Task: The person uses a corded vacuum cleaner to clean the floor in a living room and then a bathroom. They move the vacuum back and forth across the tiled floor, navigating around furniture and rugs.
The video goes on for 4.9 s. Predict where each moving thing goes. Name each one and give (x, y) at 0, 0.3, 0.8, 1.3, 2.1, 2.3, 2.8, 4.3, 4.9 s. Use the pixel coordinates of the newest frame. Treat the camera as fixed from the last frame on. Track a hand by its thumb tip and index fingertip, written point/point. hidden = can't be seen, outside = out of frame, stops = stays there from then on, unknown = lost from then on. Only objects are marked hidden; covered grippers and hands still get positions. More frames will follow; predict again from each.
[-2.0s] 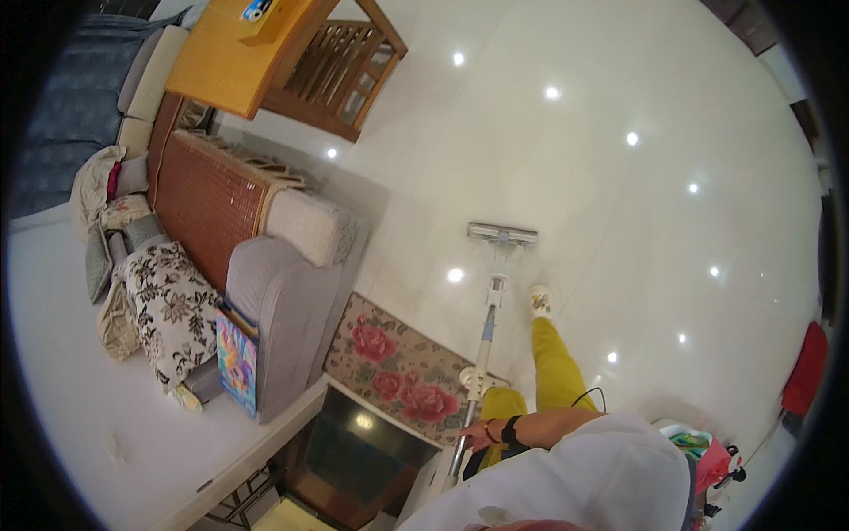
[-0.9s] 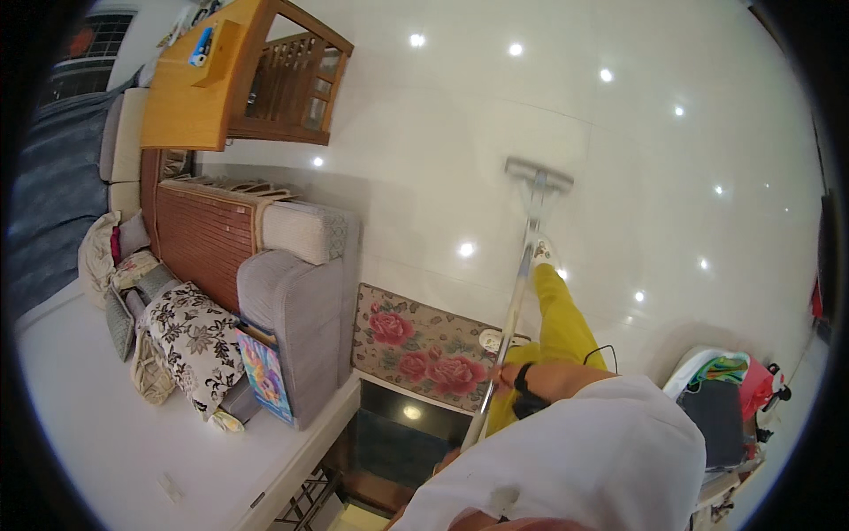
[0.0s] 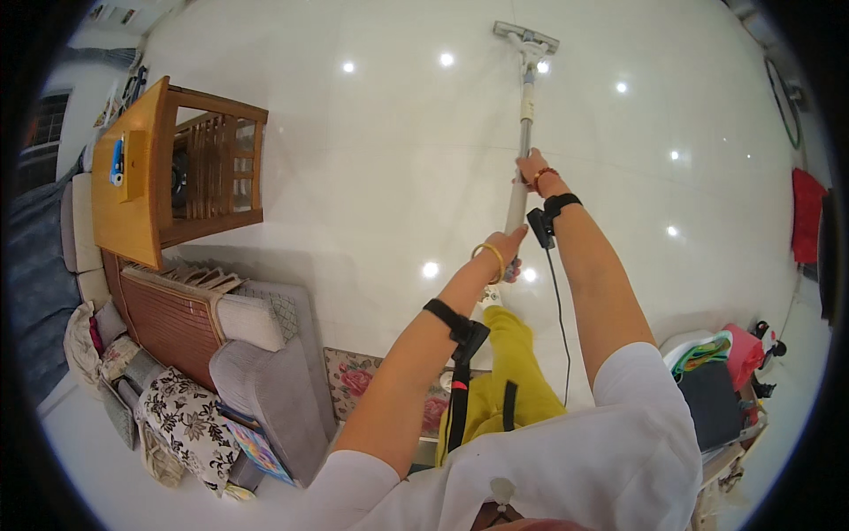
long-handled sponge mop: (525, 139) (525, 174) (436, 354) (339, 426) (394, 411) (408, 399) (606, 287) (477, 308) (466, 304)
left hand: (524, 227)/(517, 253) (502, 282)/(492, 303) (369, 445)/(363, 441) (284, 483)/(270, 474) (308, 477)/(307, 463) (319, 475)/(319, 458) (529, 380)/(523, 370) (404, 413)/(389, 409) (419, 411)/(413, 418)
right hand: (519, 160)/(526, 155) (507, 213)/(511, 217) (399, 388)/(401, 394) (315, 411)/(313, 411) (344, 409)/(339, 413) (356, 410)/(352, 414) (532, 305)/(535, 299) (434, 327)/(440, 315) (432, 322)/(438, 320)

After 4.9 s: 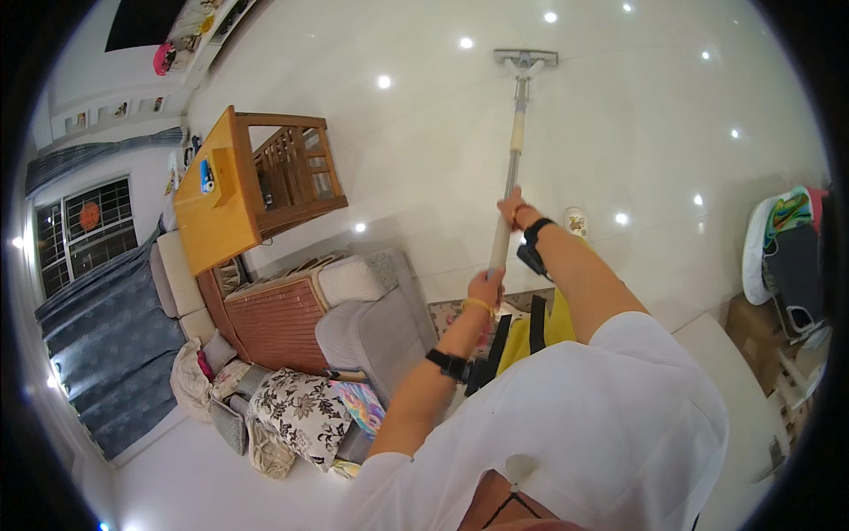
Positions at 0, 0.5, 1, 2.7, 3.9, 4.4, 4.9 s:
long-handled sponge mop: (513, 162) (438, 340) (469, 209) (467, 200) (469, 400) (475, 404) (491, 394)
left hand: (500, 268)/(498, 281) (415, 450)/(411, 451) (454, 335)/(449, 337) (471, 309)/(468, 312) (482, 483)/(475, 477) (488, 494)/(480, 487) (503, 484)/(497, 477)
right hand: (498, 199)/(505, 201) (426, 373)/(432, 379) (460, 248)/(466, 252) (476, 225)/(479, 223) (479, 420)/(488, 423) (487, 404)/(490, 404) (498, 400)/(500, 401)

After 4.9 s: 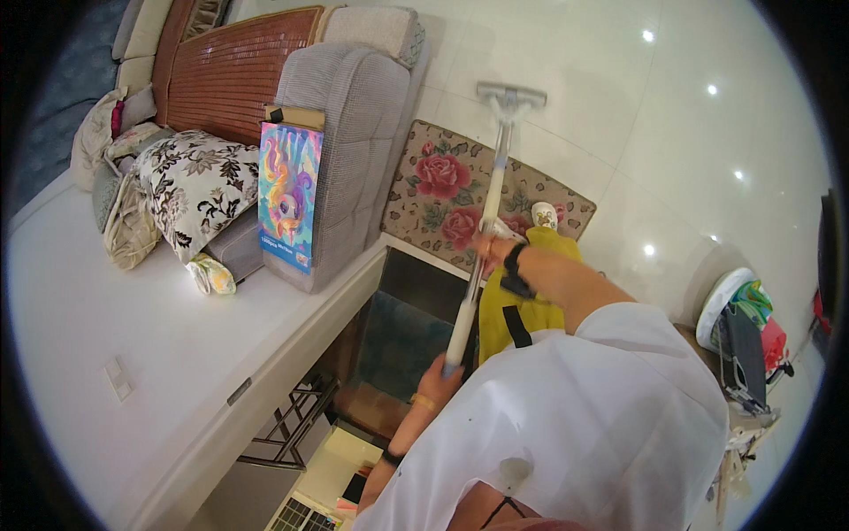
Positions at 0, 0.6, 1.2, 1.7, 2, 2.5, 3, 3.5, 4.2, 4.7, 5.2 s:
long-handled sponge mop: (487, 226) (574, 241) (544, 215) (367, 161) (343, 135) (404, 176) (447, 153) (444, 254) (451, 340) (397, 272) (436, 292)
left hand: (461, 367)/(451, 353) (484, 358)/(479, 331) (439, 274)/(435, 252) (241, 242)/(237, 221) (246, 256)/(236, 222) (378, 340)/(361, 304) (443, 287)/(433, 281) (446, 385)/(434, 376) (396, 427)/(397, 415) (375, 383)/(369, 374) (371, 400)/(364, 385)
right hand: (472, 249)/(474, 251) (537, 242)/(530, 247) (517, 206)/(514, 214) (346, 158)/(341, 167) (337, 129)/(335, 136) (394, 163)/(398, 175) (444, 143)/(444, 155) (445, 258)/(448, 262) (468, 300)/(468, 302) (412, 245)/(415, 247) (452, 274)/(451, 279)

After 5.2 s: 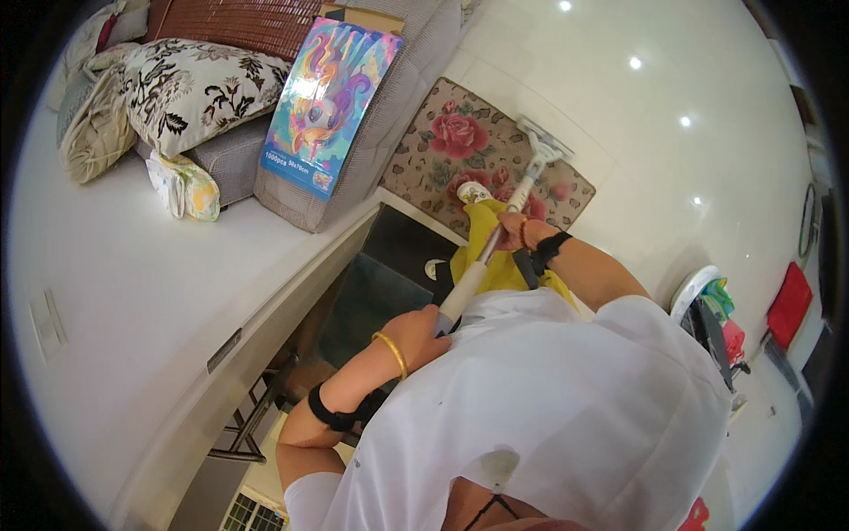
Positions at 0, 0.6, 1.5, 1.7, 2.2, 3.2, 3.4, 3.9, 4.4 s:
long-handled sponge mop: (507, 219) (525, 277) (489, 229) (467, 219) (430, 248) (338, 440) (311, 452) (339, 428) (342, 422)
left hand: (449, 339)/(432, 323) (435, 349)/(431, 334) (413, 319)/(405, 312) (389, 321)/(383, 311) (365, 387)/(358, 373) (331, 495)/(326, 490) (304, 500)/(300, 489) (343, 455)/(349, 449) (347, 447)/(352, 447)
right hand: (497, 215)/(492, 222) (530, 246)/(525, 249) (488, 212)/(484, 220) (459, 199)/(455, 208) (424, 226)/(421, 240) (347, 399)/(352, 402) (326, 422)/(331, 422) (354, 412)/(356, 410) (355, 412)/(357, 409)

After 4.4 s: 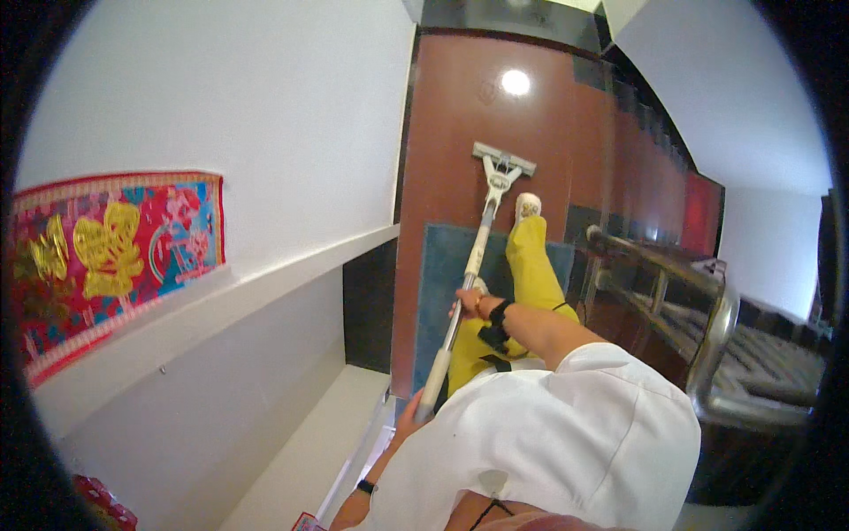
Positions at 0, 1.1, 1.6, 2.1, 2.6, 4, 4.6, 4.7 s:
long-handled sponge mop: (470, 276) outside outside outside outside hidden hidden hidden
left hand: (434, 413)/(423, 385) outside outside outside outside unknown
right hand: (454, 293)/(454, 297) (499, 13)/(497, 22) outside outside outside outside unknown

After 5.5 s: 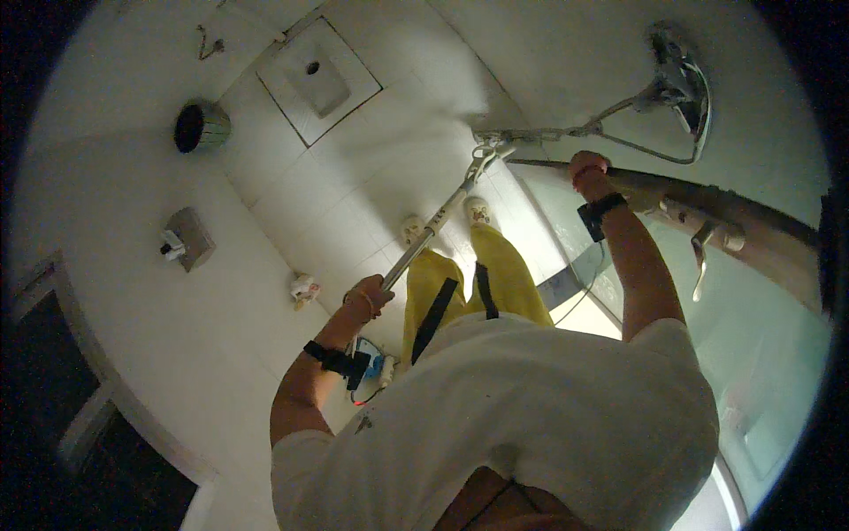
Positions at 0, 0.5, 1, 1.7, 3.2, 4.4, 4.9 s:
long-handled sponge mop: (418, 247) (421, 241) (425, 250) (432, 258) (435, 260) (454, 258) (441, 267)
frosted glass door: (703, 299) (606, 301) stops
left hand: (391, 293)/(383, 292) (382, 297)/(375, 294) (386, 311)/(381, 310) (396, 324)/(392, 321) (389, 328)/(385, 322) (429, 313)/(424, 308) (385, 353)/(378, 345)
right hand: (577, 170)/(581, 173) (589, 151)/(593, 156) (591, 159)/(595, 158) (587, 174)/(595, 165) (449, 231)/(443, 235) (444, 260)/(443, 262) (429, 253)/(426, 256)

